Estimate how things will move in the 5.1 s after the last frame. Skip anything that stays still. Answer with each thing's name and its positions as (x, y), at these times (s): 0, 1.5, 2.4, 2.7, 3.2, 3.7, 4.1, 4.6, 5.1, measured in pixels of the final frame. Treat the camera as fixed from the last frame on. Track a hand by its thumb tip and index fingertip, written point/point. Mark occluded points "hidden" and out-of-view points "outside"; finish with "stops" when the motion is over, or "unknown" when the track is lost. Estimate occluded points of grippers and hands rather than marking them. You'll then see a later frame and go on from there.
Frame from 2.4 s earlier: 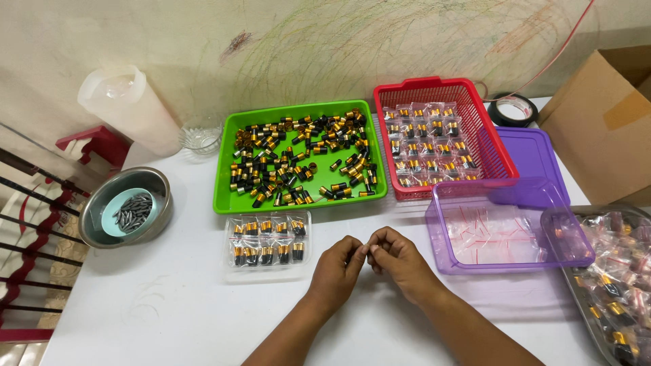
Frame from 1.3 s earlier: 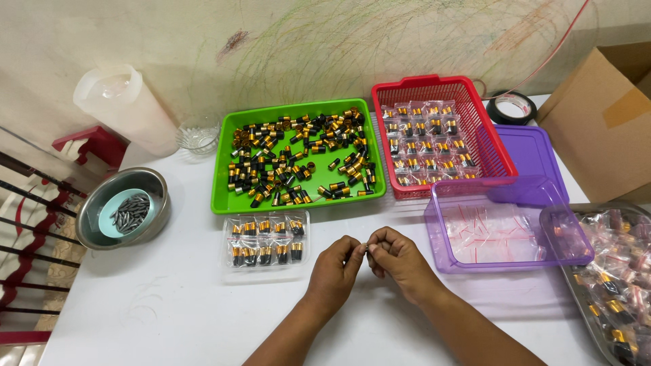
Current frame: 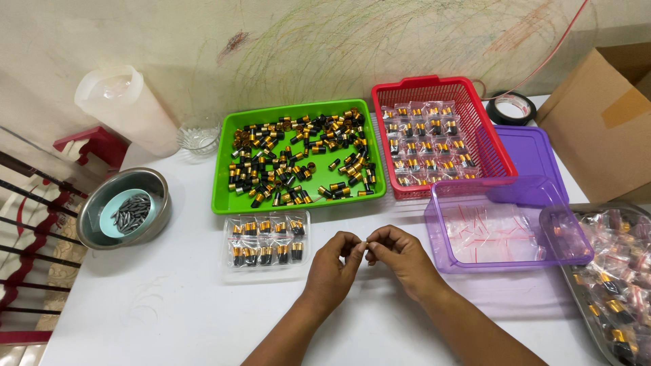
small black and gold cylindrical part: hidden (361, 252) (328, 269) (328, 269) (335, 262) (342, 254) (348, 247) (343, 243) (337, 238)
small black and gold cylindrical part: hidden (366, 246) (374, 243) (371, 239) hidden hidden hidden (371, 233) (376, 245)
left hand: (363, 245)/(361, 250) (358, 242)/(359, 251) (313, 224)/(315, 230) (342, 264)/(323, 265) (341, 279)/(332, 277) (348, 258)/(342, 257) (350, 248)/(345, 248) (347, 246)/(351, 242) (346, 242)/(348, 225)

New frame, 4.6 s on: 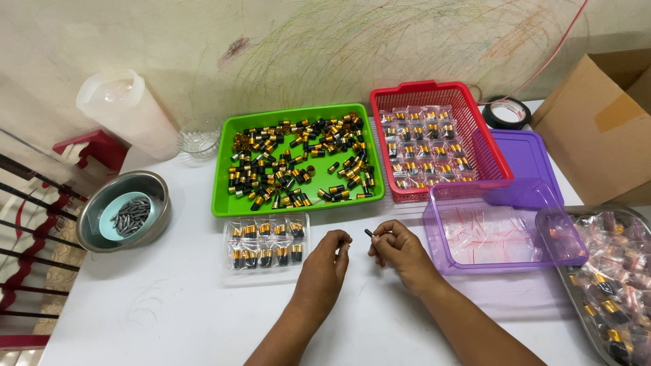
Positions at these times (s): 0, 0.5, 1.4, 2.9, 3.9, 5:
small black and gold cylindrical part: (342, 245) (337, 240) (341, 241) (337, 262) hidden hidden
small black and gold cylindrical part: (370, 235) (375, 247) (371, 251) (365, 253) hidden (366, 260)
left hand: (346, 248)/(350, 244) (345, 245)/(347, 227) (353, 247)/(348, 231) (359, 247)/(356, 262) (363, 251)/(364, 265) (364, 252)/(361, 274)
right hand: (374, 239)/(376, 237) (375, 237)/(373, 239) (368, 256)/(370, 250) (365, 258)/(367, 263) (367, 251)/(376, 271) (370, 248)/(369, 272)

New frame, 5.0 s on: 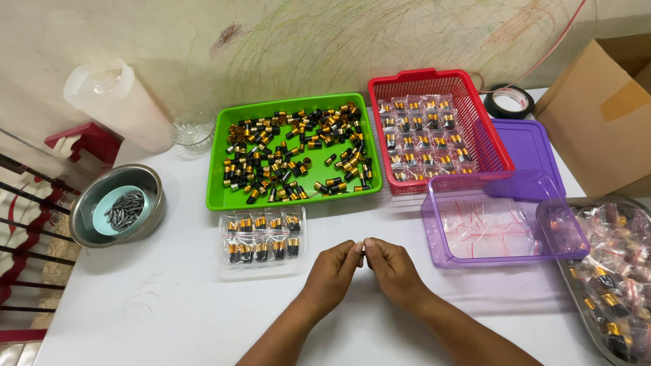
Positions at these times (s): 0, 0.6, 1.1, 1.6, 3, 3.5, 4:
right hand: (366, 241)/(366, 266) (367, 240)/(369, 267) (365, 245)/(370, 269) (360, 250)/(360, 252) (362, 247)/(362, 247) stops

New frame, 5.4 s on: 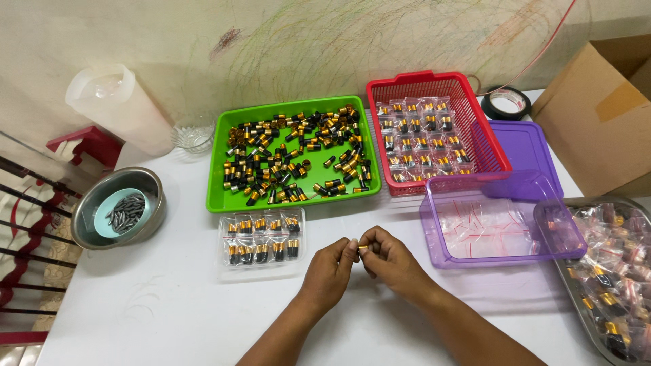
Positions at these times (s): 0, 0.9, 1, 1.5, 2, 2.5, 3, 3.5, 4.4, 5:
left hand: (355, 242)/(355, 263) (360, 245)/(360, 273) (358, 243)/(354, 272) (360, 246)/(363, 269) (364, 249)/(364, 268) (363, 250)/(366, 265) (358, 244)/(361, 261) (361, 251)/(365, 244) (369, 271)/(362, 247) (366, 266)/(360, 247)
right hand: (359, 249)/(360, 251) (367, 248)/(373, 264) (367, 250)/(376, 265) (363, 241)/(366, 263) (364, 240)/(369, 269) (367, 238)/(374, 265) (367, 242)/(366, 247) (375, 231)/(367, 237) (372, 257)/(366, 244) (404, 256)/(403, 242)

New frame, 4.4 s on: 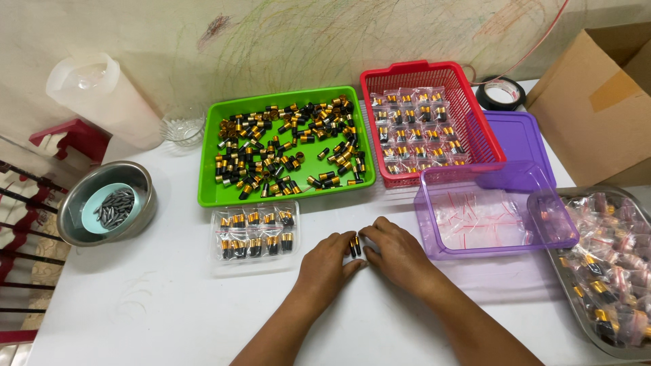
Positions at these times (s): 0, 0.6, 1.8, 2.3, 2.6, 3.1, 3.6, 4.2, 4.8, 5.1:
small clear zip bag: hidden hidden (477, 210) (482, 186) (455, 187) (337, 209) (341, 225) (348, 232) (355, 243) (358, 243)
left hand: (364, 264)/(357, 239) (361, 258)/(355, 239) (362, 260)/(358, 239) (369, 261)/(349, 220) (365, 250)/(347, 214) (351, 250)/(342, 230) (343, 229)/(342, 228) (338, 226)/(337, 223) (366, 266)/(359, 223) (366, 258)/(363, 236)
right hand: (366, 249)/(360, 237) (398, 249)/(398, 235) (491, 219)/(480, 215) (494, 193)/(485, 188) (462, 185)/(460, 189) (357, 218)/(363, 216) (354, 228)/(353, 218) (353, 231)/(351, 236) (355, 233)/(375, 249) (362, 229)/(361, 249)

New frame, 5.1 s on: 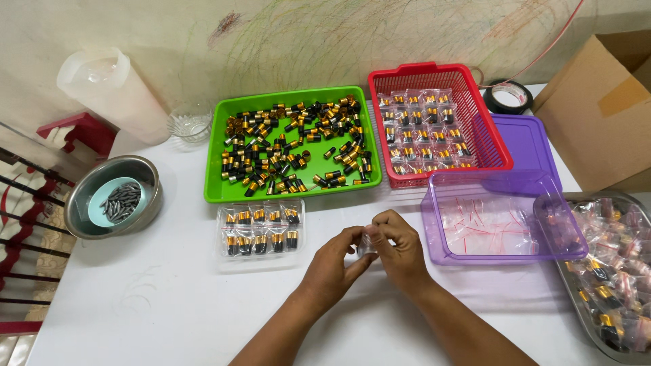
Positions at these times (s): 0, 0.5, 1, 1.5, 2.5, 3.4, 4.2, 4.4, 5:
small black and gold cylindrical part: (364, 247) (364, 247) (364, 247) (364, 247) (370, 237) (357, 237) (346, 241) stops
small clear zip bag: (365, 242) (353, 233) (355, 238) (341, 231) (332, 224) (347, 236) (345, 239) (345, 239) (351, 234)
left hand: (373, 257)/(369, 235) (357, 242)/(352, 224) (361, 248)/(358, 223) (362, 237)/(345, 220) (318, 219)/(339, 222) (368, 248)/(354, 223) (362, 244)/(351, 223) (362, 245)/(351, 223) (359, 242)/(349, 216)
right hand: (370, 228)/(368, 248) (364, 241)/(365, 230) (352, 242)/(350, 235) (379, 217)/(370, 226) (379, 242)/(371, 237) (363, 239)/(361, 232) (350, 246)/(349, 238) (349, 246)/(349, 239) (360, 234)/(359, 236)

